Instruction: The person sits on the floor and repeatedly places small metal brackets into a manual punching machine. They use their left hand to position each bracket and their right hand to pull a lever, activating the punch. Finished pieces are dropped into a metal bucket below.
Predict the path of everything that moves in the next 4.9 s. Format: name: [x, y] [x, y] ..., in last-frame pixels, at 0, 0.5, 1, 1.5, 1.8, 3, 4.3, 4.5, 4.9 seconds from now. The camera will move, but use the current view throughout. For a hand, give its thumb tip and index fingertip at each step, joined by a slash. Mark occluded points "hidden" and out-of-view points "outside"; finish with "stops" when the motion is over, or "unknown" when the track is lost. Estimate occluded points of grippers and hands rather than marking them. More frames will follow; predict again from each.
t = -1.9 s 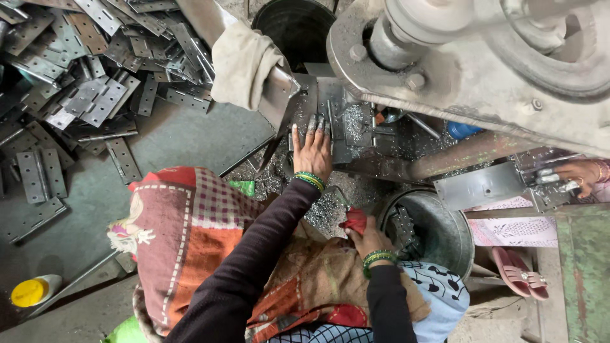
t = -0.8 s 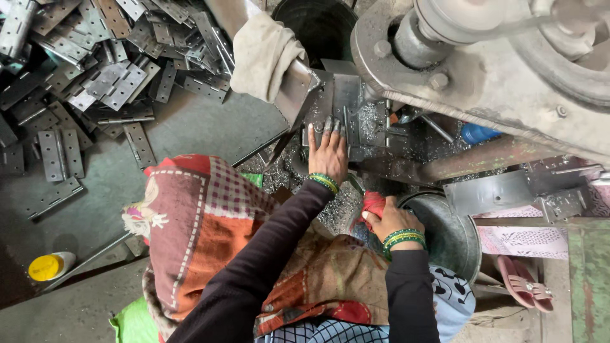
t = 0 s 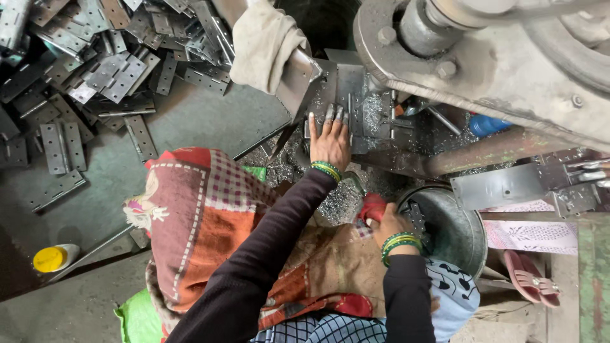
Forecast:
crank lever with red cloth grip: [369, 201] [371, 197] [363, 208] [360, 208] [370, 200] [366, 198] [369, 186] stops
steel hinge: [349, 116] [348, 113] [350, 109] [349, 101] [350, 97] [351, 87] hidden hidden hidden
folded steel hinge: [141, 137] [141, 137] [141, 137] [141, 137] [141, 137] [141, 137] [141, 137] [136, 127] [166, 129]
left hand: [346, 137]/[343, 117] [344, 135]/[343, 116] [347, 130]/[345, 111] [342, 122]/[345, 102] [344, 117]/[347, 93] [342, 133]/[345, 113] [300, 120]/[300, 108] [185, 104]/[172, 102] [184, 91]/[176, 93]
right hand: [372, 222]/[389, 212] [374, 221]/[393, 209] [364, 225]/[380, 213] [358, 224]/[372, 216] [370, 221]/[391, 209] [364, 216]/[382, 202] [366, 196]/[381, 181] [364, 198]/[377, 182] [365, 203]/[382, 184]

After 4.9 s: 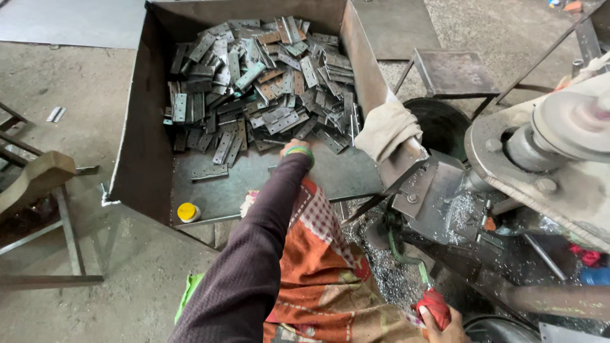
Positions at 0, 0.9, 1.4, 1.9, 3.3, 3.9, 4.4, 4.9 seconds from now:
crank lever with red cloth grip: [429, 294] [425, 308] [425, 312] [422, 311] [414, 310] [427, 306] [430, 307] [418, 310]
steel hinge: [333, 139] [333, 139] [335, 146] [336, 172] [416, 217] [431, 212] [433, 211] [434, 207]
left hand: [305, 142]/[298, 142] [323, 147]/[317, 135] [344, 169]/[343, 154] [339, 173]/[341, 158] [423, 246]/[423, 211] [424, 231]/[428, 211] [421, 228]/[427, 213] [423, 221]/[431, 206]
right hand: [421, 309]/[448, 300] [414, 322]/[438, 320] [409, 327]/[436, 318] [409, 327]/[436, 326] [402, 328]/[427, 319] [417, 323]/[445, 325] [421, 328]/[448, 328] [411, 329]/[435, 324]

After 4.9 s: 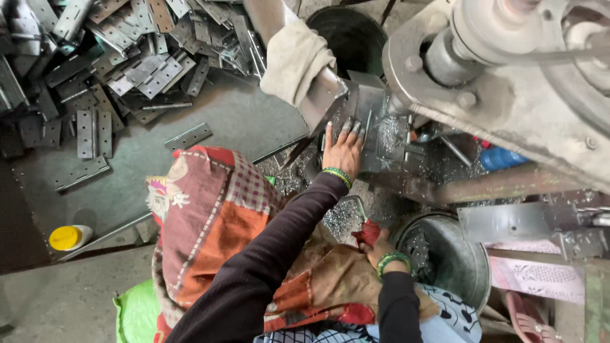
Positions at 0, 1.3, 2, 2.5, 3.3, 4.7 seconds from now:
steel hinge: [364, 136] [365, 125] [365, 119] [367, 111] [366, 120] [357, 140]
left hand: [356, 148]/[360, 131] [354, 140]/[358, 124] [356, 135]/[360, 117] [358, 127]/[362, 114] [370, 150]/[359, 123] [360, 156]/[351, 133]

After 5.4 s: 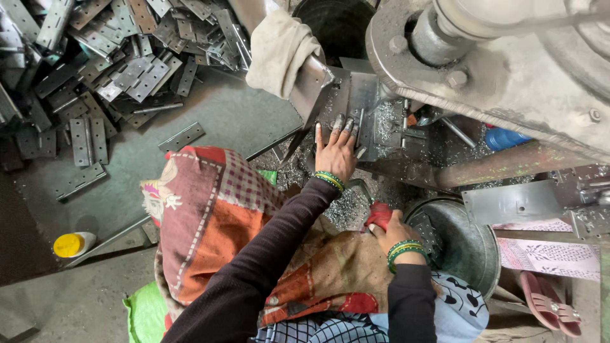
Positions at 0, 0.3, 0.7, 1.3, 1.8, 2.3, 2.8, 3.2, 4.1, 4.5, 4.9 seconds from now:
crank lever with red cloth grip: [377, 209] [367, 215] [375, 211] [376, 211] [369, 215] [367, 218] [373, 215] [373, 214] [370, 215] [377, 211] [367, 217]
steel hinge: [357, 131] [358, 130] [359, 129] [358, 129] [359, 129] [358, 130] [359, 129] [361, 128] [360, 119] stops
right hand: [374, 229]/[396, 221] [364, 229]/[373, 225] [372, 231]/[394, 221] [370, 231]/[392, 220] [365, 232]/[385, 223] [364, 235]/[380, 224] [370, 234]/[389, 224] [371, 233]/[391, 220] [370, 233]/[386, 221] [378, 234]/[397, 220] [370, 221]/[370, 218]

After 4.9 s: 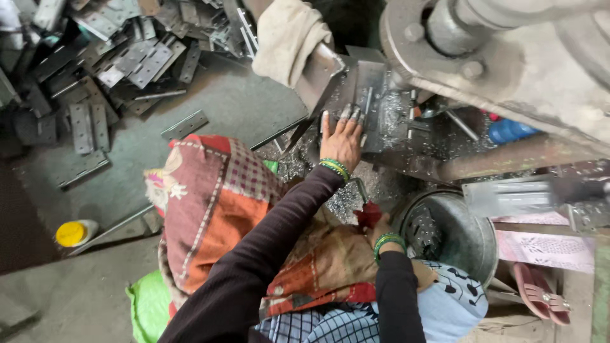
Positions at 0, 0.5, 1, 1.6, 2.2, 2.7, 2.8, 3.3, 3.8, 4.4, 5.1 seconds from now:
steel hinge: [365, 111] [365, 102] [363, 103] [363, 103] [365, 103] [365, 103] [365, 102] [365, 103] [365, 101] [367, 99] [370, 91]
left hand: [358, 139]/[359, 122] [354, 129]/[359, 107] [358, 135]/[357, 115] [360, 133]/[357, 115] [356, 139]/[357, 119] [357, 136]/[359, 117] [357, 138]/[358, 119] [357, 138]/[358, 119] [359, 134]/[359, 113] [358, 129]/[359, 110] [361, 122]/[364, 100]
right hand: [371, 212]/[371, 210] [369, 227]/[384, 216] [375, 227]/[392, 217] [374, 227]/[393, 217] [374, 228]/[393, 216] [369, 228]/[385, 218] [368, 227]/[386, 215] [372, 228]/[391, 217] [375, 227]/[395, 215] stops

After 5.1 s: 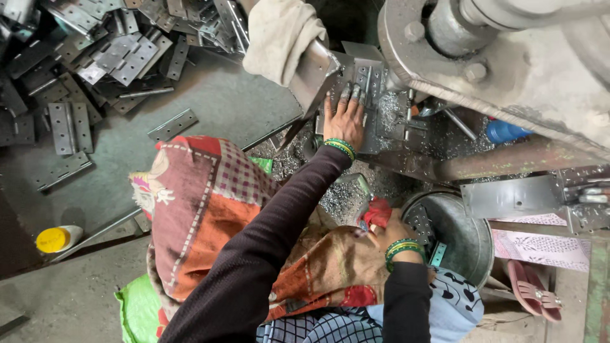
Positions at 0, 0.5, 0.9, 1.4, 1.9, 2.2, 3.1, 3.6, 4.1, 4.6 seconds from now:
shiny steel hinge: [128, 58] [128, 58] [128, 58] [128, 58] [134, 59] [132, 56] [141, 61] [155, 57] [156, 64] [156, 64]
steel hinge: [71, 128] [71, 128] [71, 128] [71, 128] [71, 128] [71, 128] [71, 128] [71, 128] [74, 119] [178, 99]
folded steel hinge: [63, 171] [63, 171] [63, 171] [63, 171] [63, 171] [63, 171] [63, 171] [63, 171] [60, 181] [78, 167]
left hand: [358, 121]/[360, 98] [355, 123]/[358, 109] [357, 128]/[358, 105] [218, 86]/[181, 63] [151, 33]/[139, 21] [151, 33]/[144, 23] [161, 76]/[107, 35] [167, 72]/[138, 45] [95, 116]/[16, 123] [188, 95]/[157, 90]

